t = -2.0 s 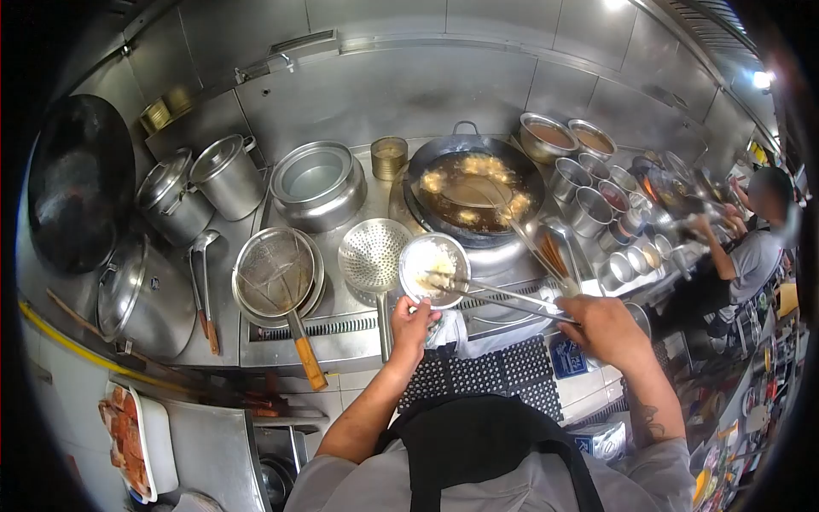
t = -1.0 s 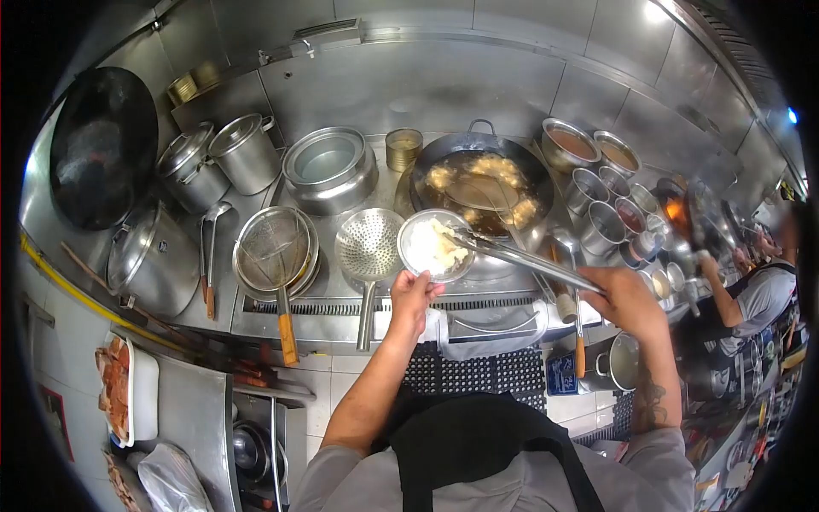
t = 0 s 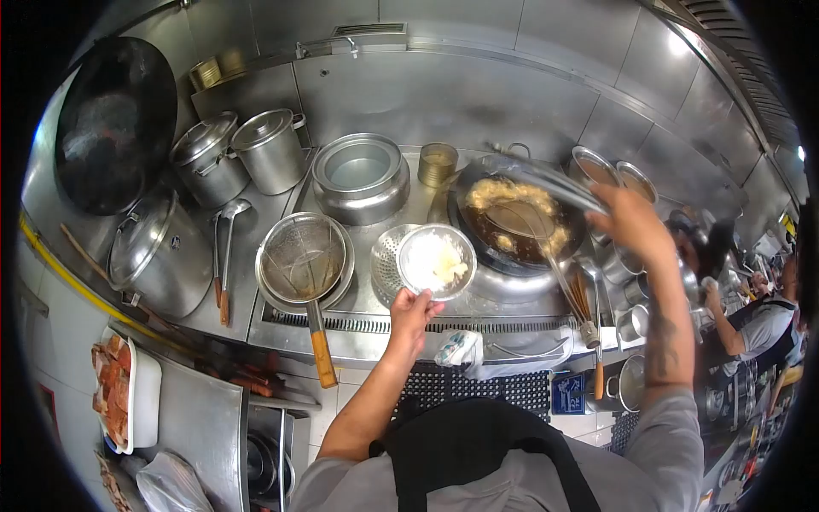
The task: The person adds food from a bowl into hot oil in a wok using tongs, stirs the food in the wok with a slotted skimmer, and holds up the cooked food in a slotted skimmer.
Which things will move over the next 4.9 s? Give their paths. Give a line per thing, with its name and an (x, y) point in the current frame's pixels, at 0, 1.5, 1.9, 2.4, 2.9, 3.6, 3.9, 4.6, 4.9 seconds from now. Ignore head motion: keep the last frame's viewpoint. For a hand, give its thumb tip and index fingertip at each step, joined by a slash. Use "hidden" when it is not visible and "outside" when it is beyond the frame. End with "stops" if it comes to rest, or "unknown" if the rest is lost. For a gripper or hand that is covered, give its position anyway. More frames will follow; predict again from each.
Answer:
small steel bowl with white flour: (436, 262) (486, 249) (470, 261) (447, 244) (469, 229) (458, 248) (463, 232) (472, 231) (470, 239)
long metal tongs: (548, 180) (584, 269) (546, 200) (558, 194) (562, 261) (575, 176) (560, 244) (564, 238) (571, 199)
left hand: (428, 292)/(427, 289) (479, 277)/(476, 278) (461, 288)/(459, 289) (442, 275)/(440, 276) (460, 265)/(458, 268) (452, 278)/(449, 279) (457, 270)/(454, 270) (467, 255)/(464, 258) (465, 261)/(460, 267)
right hand: (596, 218)/(597, 194) (640, 308)/(638, 287) (577, 223)/(579, 213) (617, 233)/(615, 205) (624, 288)/(620, 267) (621, 222)/(625, 203) (619, 276)/(619, 252) (616, 270)/(613, 253) (609, 229)/(609, 214)

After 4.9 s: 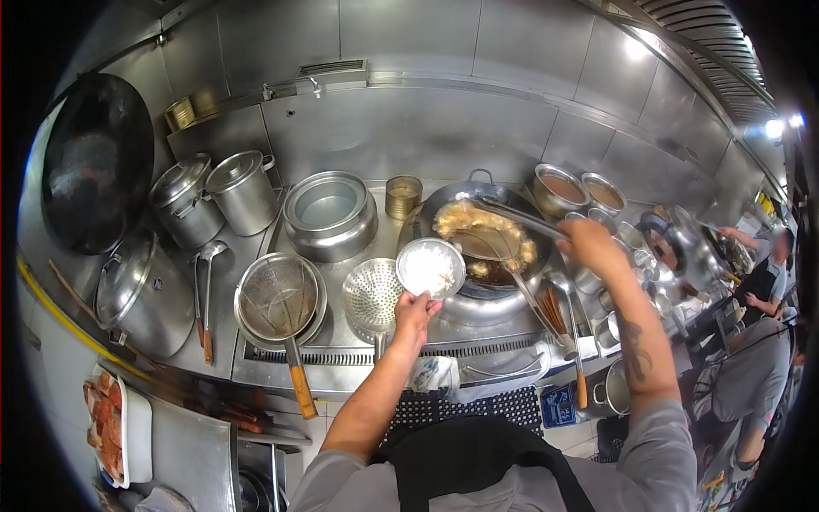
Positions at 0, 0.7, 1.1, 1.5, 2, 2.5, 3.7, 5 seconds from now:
small steel bowl with white flour: (430, 269) (395, 271) (419, 264) (411, 266) (401, 280) (411, 264) (423, 265) (427, 275)
long metal tongs: (522, 220) (505, 217) (493, 261) (500, 260) (493, 266) (486, 278) (500, 287) (489, 297)
left hand: (427, 291)/(423, 296) (394, 299)/(390, 304) (411, 297)/(407, 301) (409, 293)/(404, 297) (400, 304)/(395, 310) (407, 298)/(404, 302) (418, 301)/(413, 305) (419, 306)/(417, 305)
right hand: (562, 244)/(562, 230) (565, 246)/(560, 218) (559, 281)/(554, 257) (565, 280)/(560, 263) (537, 286)/(539, 275) (548, 302)/(545, 281) (557, 310)/(556, 290) (547, 319)/(545, 302)

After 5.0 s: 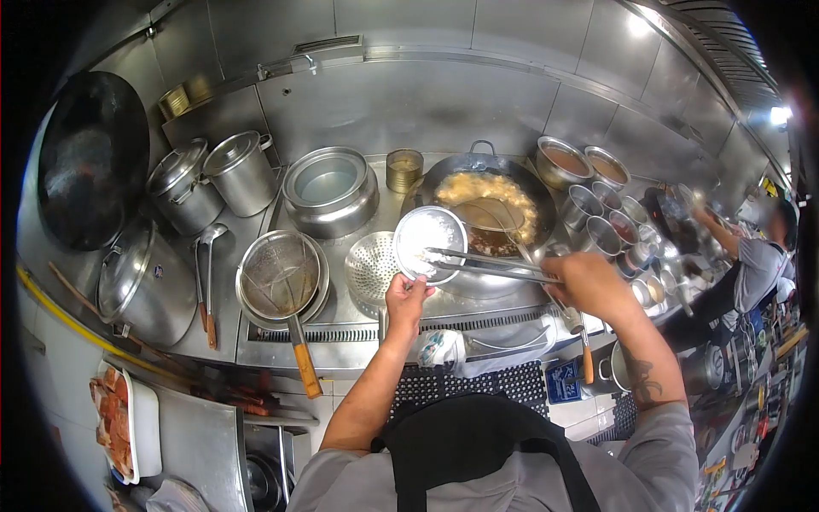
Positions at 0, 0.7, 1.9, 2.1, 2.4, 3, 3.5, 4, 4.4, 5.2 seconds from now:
small steel bowl with white flour: (430, 244) (416, 255) (427, 262) (432, 271) (440, 272) (390, 353) outside hidden hidden hidden
long metal tongs: (495, 265) (519, 246) (518, 243) (518, 234) (521, 251) (441, 369) outside outside outside (509, 393)
left hand: (423, 277)/(421, 276) (413, 280)/(408, 286) (421, 286)/(417, 292) (423, 296)/(420, 301) (432, 299)/(430, 300) (391, 388)/(393, 389) outside unknown
right hand: (556, 288)/(553, 270) (570, 267)/(567, 251) (561, 267)/(562, 257) (561, 268)/(563, 256) (561, 310)/(568, 288) (510, 393)/(505, 375) outside outside outside (546, 448)/(547, 425)

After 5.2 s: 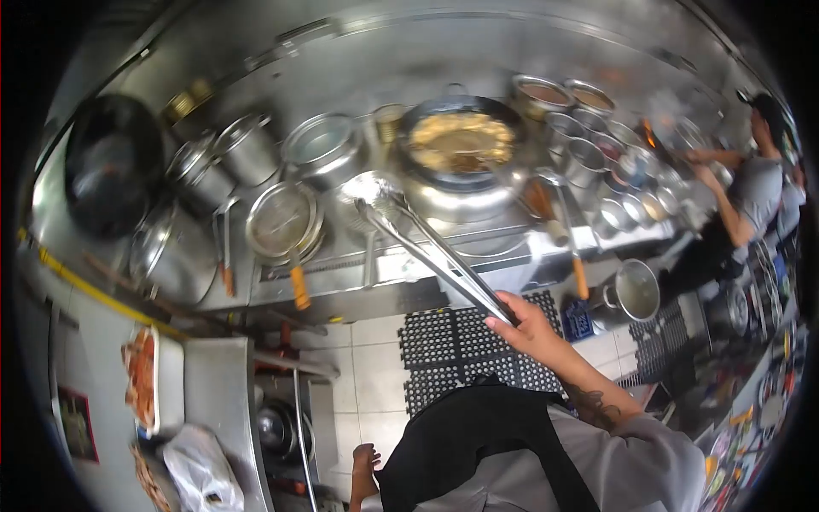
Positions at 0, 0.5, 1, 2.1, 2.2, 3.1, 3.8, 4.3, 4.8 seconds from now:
long metal tongs: (439, 255) (566, 226) (577, 253) (702, 413) (697, 469) hidden outside (654, 443) (588, 259)
left hand: (369, 440)/(370, 440) (394, 371)/(394, 373) (446, 297)/(437, 289) (494, 342)/(495, 340) (518, 358)/(520, 354) outside outside (519, 387)/(518, 379) (359, 367)/(356, 366)
right hand: (491, 321)/(492, 297) (574, 293)/(583, 277) (570, 331)/(587, 315) (652, 473)/(671, 464) outside unknown

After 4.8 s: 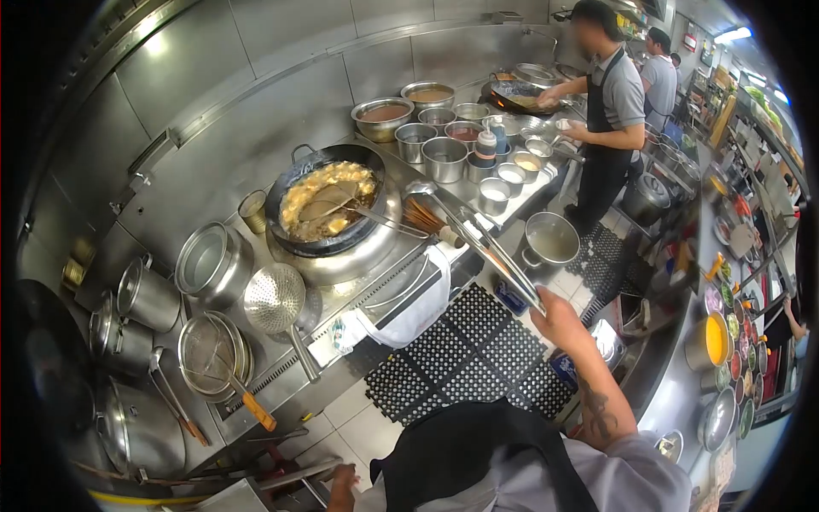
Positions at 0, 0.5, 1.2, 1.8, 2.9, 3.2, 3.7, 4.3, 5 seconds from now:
long metal tongs: (489, 253) (462, 206) (467, 211) stops
left hand: (352, 447)/(349, 448) (399, 463)/(398, 465) (439, 490)/(437, 487) (408, 502)/(413, 506) (491, 293)/(487, 297) (480, 278)/(472, 274) (487, 276)/(479, 272) (495, 283)/(476, 269) (495, 286)/(475, 271)
right hand: (536, 311)/(538, 293) (493, 229)/(493, 228) (424, 214)/(428, 211) (426, 257)/(424, 240) (572, 293)/(569, 288) (603, 338)/(602, 335) (597, 334)/(596, 332) (602, 336)/(602, 333) (611, 338)/(610, 335)

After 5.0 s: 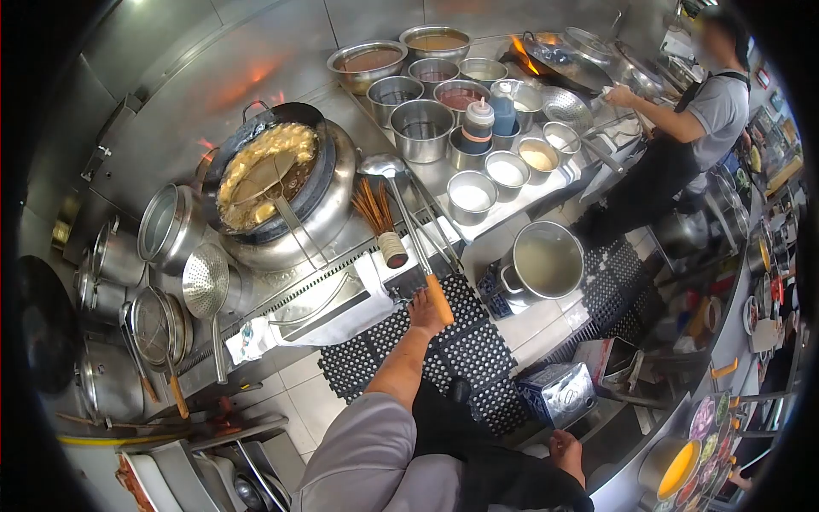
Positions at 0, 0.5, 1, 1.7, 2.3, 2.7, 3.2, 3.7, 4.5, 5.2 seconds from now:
left hand: (446, 315)/(426, 288) (441, 321)/(426, 288) (430, 319)/(419, 292) (327, 461)/(323, 463) (311, 488)/(310, 487) (303, 484)/(304, 484) (335, 503)/(334, 505) (346, 500)/(345, 502) (307, 488)/(305, 490) (291, 472)/(290, 473)
right hand: (554, 440)/(557, 432) (555, 436)/(557, 430) (558, 433)/(560, 427) (489, 365)/(490, 353) (361, 393)/(366, 384) (320, 318)/(317, 296) (309, 264)/(312, 244) (304, 261)/(312, 249) (300, 269)/(312, 252) (426, 420)/(426, 410)

